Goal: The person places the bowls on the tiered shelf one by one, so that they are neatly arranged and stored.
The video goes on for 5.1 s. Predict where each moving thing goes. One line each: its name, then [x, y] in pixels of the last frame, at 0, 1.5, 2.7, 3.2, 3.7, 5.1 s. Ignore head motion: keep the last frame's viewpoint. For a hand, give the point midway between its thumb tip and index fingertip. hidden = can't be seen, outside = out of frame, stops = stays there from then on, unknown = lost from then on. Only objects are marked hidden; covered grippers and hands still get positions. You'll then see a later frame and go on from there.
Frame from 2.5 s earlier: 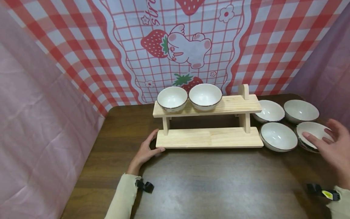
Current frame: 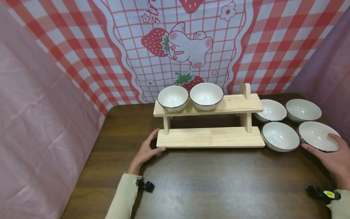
white bowl with dark patterned rim: [319, 137] [324, 129] [304, 115] [289, 109] [272, 105] [247, 98]
right hand: [321, 139] [327, 130] [304, 116] [289, 110] [274, 106] [249, 98]

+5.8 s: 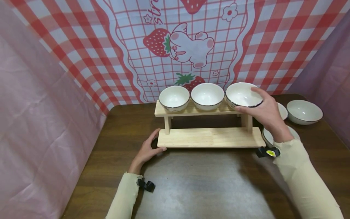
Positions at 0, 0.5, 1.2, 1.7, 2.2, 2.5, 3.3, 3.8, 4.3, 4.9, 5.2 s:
right hand: [246, 96] [246, 95] [249, 95] [259, 96] [268, 100] [276, 105] [289, 123] [290, 129] [285, 135] [283, 140] [282, 140]

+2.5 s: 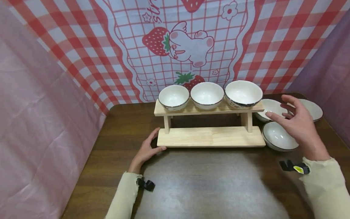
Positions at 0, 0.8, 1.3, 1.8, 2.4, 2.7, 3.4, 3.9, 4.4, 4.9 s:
white bowl with thin brown rim: [281, 136] [281, 136] [281, 136] [281, 136] [281, 136] [281, 137] [281, 137] [283, 136] [286, 135] [288, 133]
right hand: [276, 104] [289, 122] [290, 129] [285, 135] [283, 139] [282, 139] [282, 138] [284, 138] [287, 135] [289, 134]

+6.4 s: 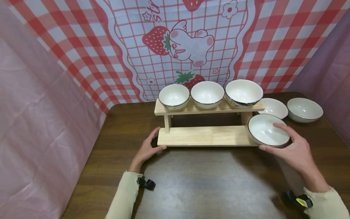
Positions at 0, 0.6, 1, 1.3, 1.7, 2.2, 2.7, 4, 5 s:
white bowl with thin brown rim: [269, 131] [258, 129] [249, 128] [241, 128] [231, 128] [223, 129] [214, 128] [193, 129] [180, 132]
right hand: [270, 135] [260, 132] [251, 131] [243, 131] [234, 132] [225, 132] [217, 131] [196, 133] [183, 136]

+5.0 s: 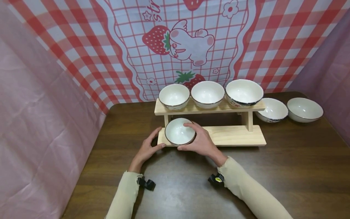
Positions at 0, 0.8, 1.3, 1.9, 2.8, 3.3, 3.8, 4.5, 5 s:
right hand: [184, 135] [180, 134] [186, 132] [204, 132] [233, 130] [250, 130] [266, 127] [289, 118] [304, 116]

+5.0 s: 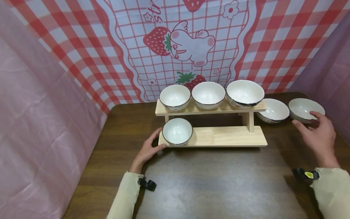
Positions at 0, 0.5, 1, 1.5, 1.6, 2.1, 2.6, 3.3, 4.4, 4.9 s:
white bowl with thin brown rim: [306, 110] [306, 110] [306, 110] [306, 111] [306, 110] [307, 110] [307, 110] [307, 111] [311, 113] [313, 116]
right hand: [305, 116] [310, 113] [314, 114] [312, 116] [311, 116] [309, 115] [304, 114] [304, 113] [308, 115] [311, 117]

